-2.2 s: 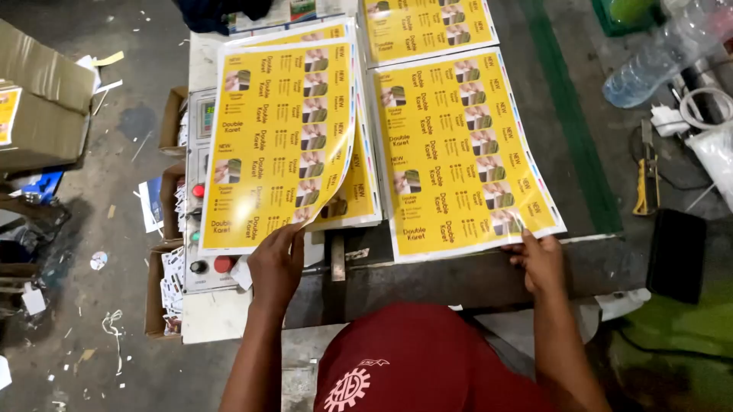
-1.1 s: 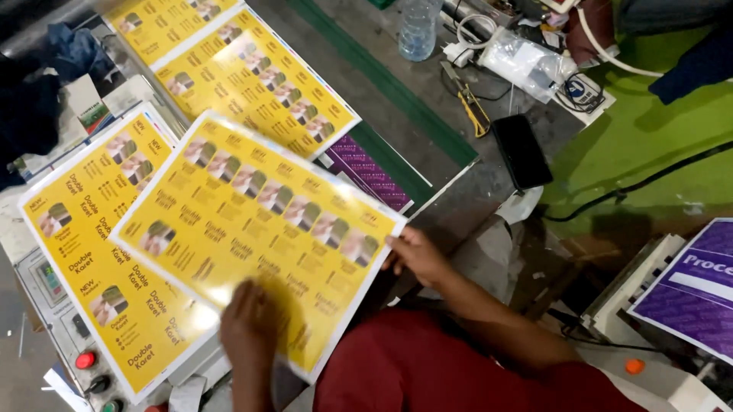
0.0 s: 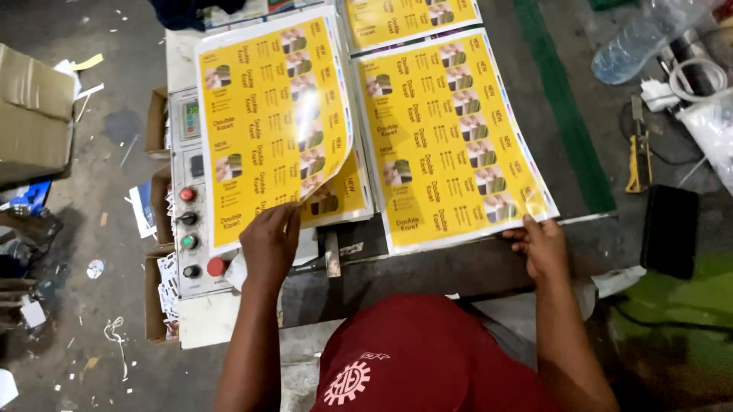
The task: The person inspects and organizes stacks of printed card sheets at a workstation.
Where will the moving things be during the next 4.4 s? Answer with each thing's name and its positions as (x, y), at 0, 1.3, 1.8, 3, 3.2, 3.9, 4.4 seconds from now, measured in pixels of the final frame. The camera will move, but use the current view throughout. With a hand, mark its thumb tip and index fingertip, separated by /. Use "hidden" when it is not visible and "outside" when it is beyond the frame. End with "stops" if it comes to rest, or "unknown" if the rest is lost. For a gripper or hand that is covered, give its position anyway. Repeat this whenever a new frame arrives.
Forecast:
yellow printed sheet: (451, 140) (412, 33) (412, 33) hidden hidden hidden hidden
yellow printed sheet: (275, 128) (459, 166) (458, 175) (400, 49) stops
yellow printed sheet: (341, 197) (341, 197) (272, 129) (381, 171) (431, 157) (464, 173) (445, 127)
yellow printed sheet: hidden hidden (236, 137) (236, 137) (236, 137) (248, 126) (262, 155)
left hand: (297, 210)/(295, 207) (342, 226)/(320, 196) (308, 213)/(309, 210) (404, 243)/(402, 235) (351, 212)/(355, 201) (297, 191)/(294, 190) (341, 220)/(338, 218)
right hand: (527, 217)/(522, 215) (537, 250)/(533, 243) (534, 259)/(529, 251) (484, 241)/(477, 238) (518, 242)/(513, 237) (542, 260)/(536, 254) (512, 201)/(507, 198)

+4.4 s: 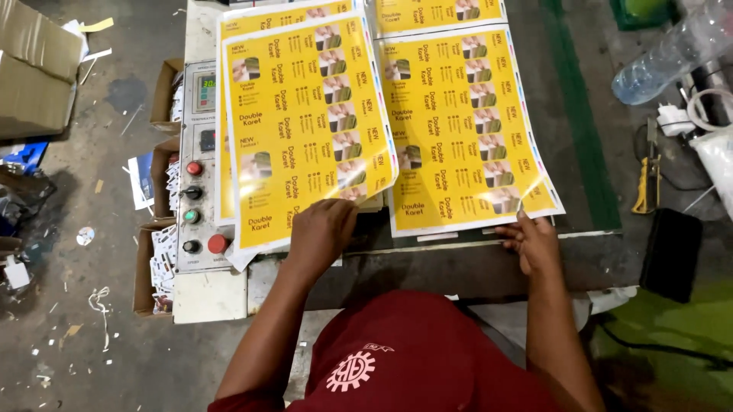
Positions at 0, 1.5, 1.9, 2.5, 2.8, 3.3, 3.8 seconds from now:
yellow printed sheet: (465, 132) (448, 37) (448, 37) hidden hidden hidden hidden
yellow printed sheet: (309, 133) (491, 181) (471, 154) (449, 85) stops
yellow printed sheet: (281, 19) (305, 115) (300, 118) (334, 161) (364, 166) (465, 162) (482, 176)
yellow printed sheet: hidden hidden (265, 107) (265, 107) (265, 107) (265, 107) (304, 114)
left hand: (355, 213)/(351, 211) (341, 197)/(336, 198) (337, 192)/(332, 190) (413, 253)/(414, 243) (453, 264)/(451, 247) (359, 209)/(346, 186) (337, 183)/(332, 183)
right hand: (521, 212)/(516, 209) (561, 275)/(556, 269) (533, 246)/(529, 241) (480, 249)/(475, 236) (468, 247)/(460, 246) (543, 250)/(537, 244) (555, 268)/(549, 263)

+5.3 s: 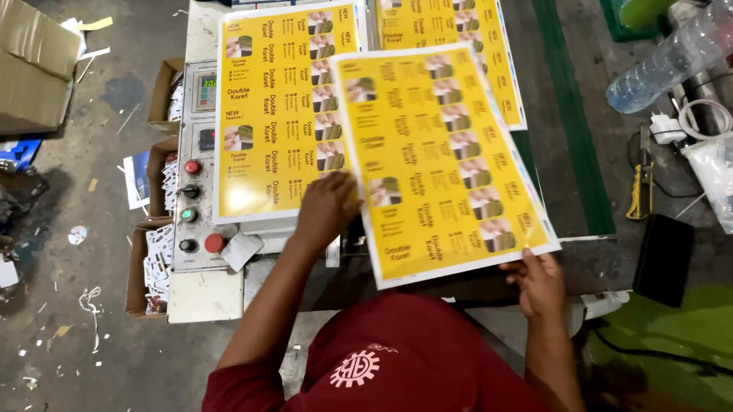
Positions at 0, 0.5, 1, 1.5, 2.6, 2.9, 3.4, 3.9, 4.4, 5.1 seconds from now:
yellow printed sheet: (440, 165) (480, 181) (468, 155) (448, 34) (448, 34) (448, 34) (448, 34) hidden hidden hidden
yellow printed sheet: (286, 111) (300, 116) (307, 127) (333, 155) (481, 182) (481, 183) (463, 132) (441, 30) stops
yellow printed sheet: hidden hidden hidden (299, 116) (299, 116) (299, 116) (294, 114) (361, 164) (440, 166) (479, 182)
yellow printed sheet: hidden hidden hidden hidden hidden hidden (258, 119) (258, 119) (258, 119) (312, 118)
left hand: (361, 203)/(352, 182) (341, 195)/(336, 198) (351, 199)/(347, 197) (399, 243)/(399, 236) (348, 207)/(341, 194) (350, 215)/(341, 196) (328, 185)/(323, 185) (442, 256)/(435, 252) (369, 209)/(359, 188) (343, 187)/(340, 188)
right hand: (527, 251)/(521, 244) (555, 273)/(550, 268) (531, 245)/(526, 239) (491, 248)/(487, 237) (558, 271)/(552, 266) (555, 272)/(550, 267) (527, 218)/(522, 216) (457, 255)/(444, 252) (524, 250)/(522, 245) (551, 271)/(547, 264)

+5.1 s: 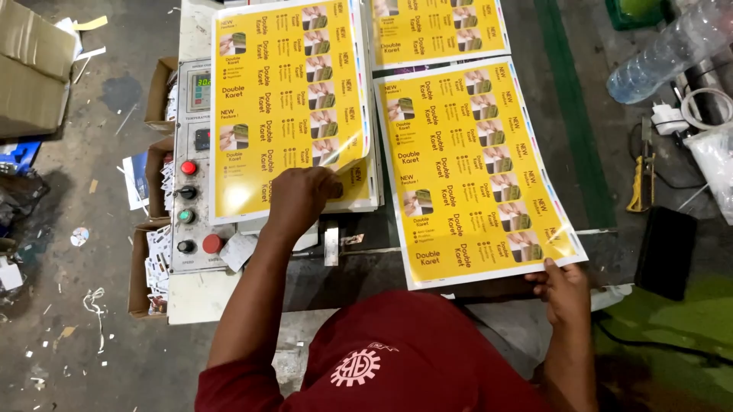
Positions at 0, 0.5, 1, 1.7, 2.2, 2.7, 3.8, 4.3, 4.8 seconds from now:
yellow printed sheet: (474, 173) (452, 118) (427, 13) (427, 13) (427, 13) (427, 13) (427, 13) hidden hidden
yellow printed sheet: (290, 110) (257, 117) (321, 173) (448, 159) (477, 173) (462, 161) (430, 41) outside outside
yellow printed sheet: hidden (284, 107) (284, 107) (284, 107) (284, 107) (278, 109) (261, 86) (256, 59) outside
left hand: (336, 181)/(333, 183) (326, 185)/(323, 184) (435, 250)/(427, 243) (363, 219)/(346, 186) (342, 200)/(342, 190) (325, 183)/(314, 187) (314, 189)/(313, 183) (306, 186)/(304, 179) (399, 176)/(395, 163)
right hand: (548, 261)/(545, 254) (517, 202)/(511, 198) (446, 249)/(431, 250) (538, 239)/(534, 234) (557, 254)/(551, 251) (527, 240)/(522, 233) (497, 123)/(495, 119) (473, 26)/(469, 28) (415, 194)/(400, 183)

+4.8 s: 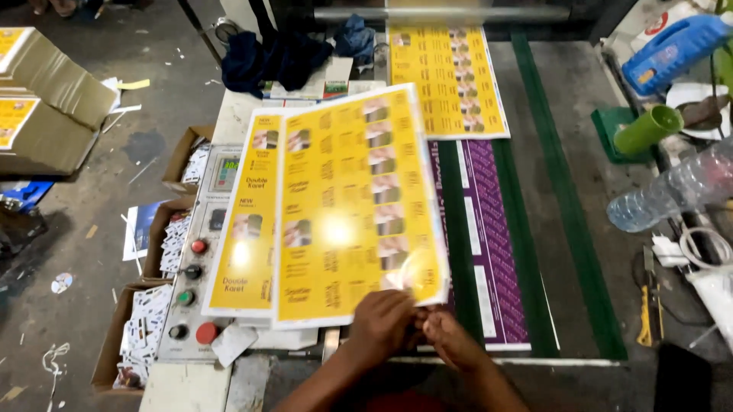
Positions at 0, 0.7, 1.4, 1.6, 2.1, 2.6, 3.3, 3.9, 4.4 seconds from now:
yellow printed sheet: (357, 206) (476, 206) (453, 140) (453, 140) (453, 140) (453, 140) (453, 140) hidden hidden
yellow printed sheet: (247, 217) (247, 217) (299, 218) (298, 226) (414, 247) (466, 226) (455, 174) stops
yellow printed sheet: hidden hidden (353, 300) (353, 300) (353, 300) (353, 300) (304, 242) (395, 263) (479, 248)
left hand: (411, 313)/(409, 300) (343, 326)/(338, 294) (312, 290)/(310, 291) (300, 282)/(299, 280) (426, 349)/(423, 325) (333, 325)/(332, 303) (285, 276)/(289, 284) (427, 371)/(424, 349) (343, 328)/(344, 302)
right hand: (423, 327)/(409, 309) (526, 275)/(522, 269) (498, 246)/(496, 234) (460, 291)/(454, 277) (480, 313)/(471, 305) (529, 298)/(525, 297) (498, 286)/(497, 273) (460, 334)/(452, 325) (541, 331)/(537, 325)

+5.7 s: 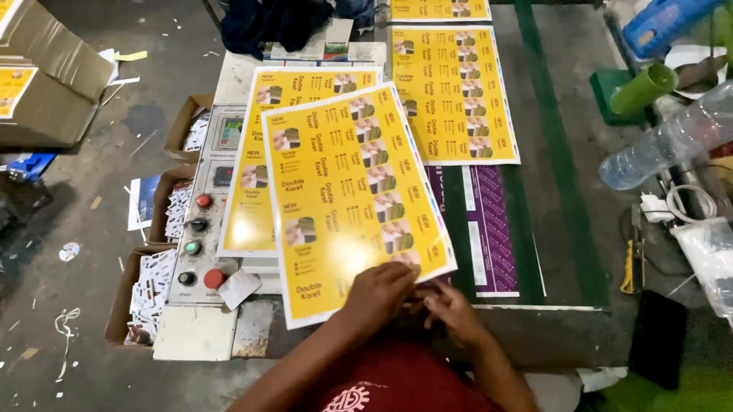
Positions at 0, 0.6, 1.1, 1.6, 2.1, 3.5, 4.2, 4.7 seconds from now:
yellow printed sheet: (353, 200) (491, 225) (469, 160) (438, 105) (430, 24) (430, 24) hidden hidden
yellow printed sheet: (254, 166) (254, 166) (254, 166) (302, 155) (296, 136) (456, 138) (496, 94) (496, 94)
yellow printed sheet: hidden hidden hidden hidden (360, 226) (360, 226) (354, 168) (456, 202)
left hand: (409, 285)/(412, 271) (358, 282)/(344, 241) (349, 264)/(340, 238) (333, 265)/(339, 242) (324, 231)/(326, 221) (327, 264)/(331, 248) (379, 249)/(378, 242) (379, 259)/(375, 234)
right hand: (429, 298)/(419, 283) (539, 305)/(534, 302) (509, 231)/(507, 225) (495, 192)/(492, 187) (479, 175)/(481, 169) (503, 201)/(502, 198) (422, 276)/(415, 259) (515, 284)/(511, 280)

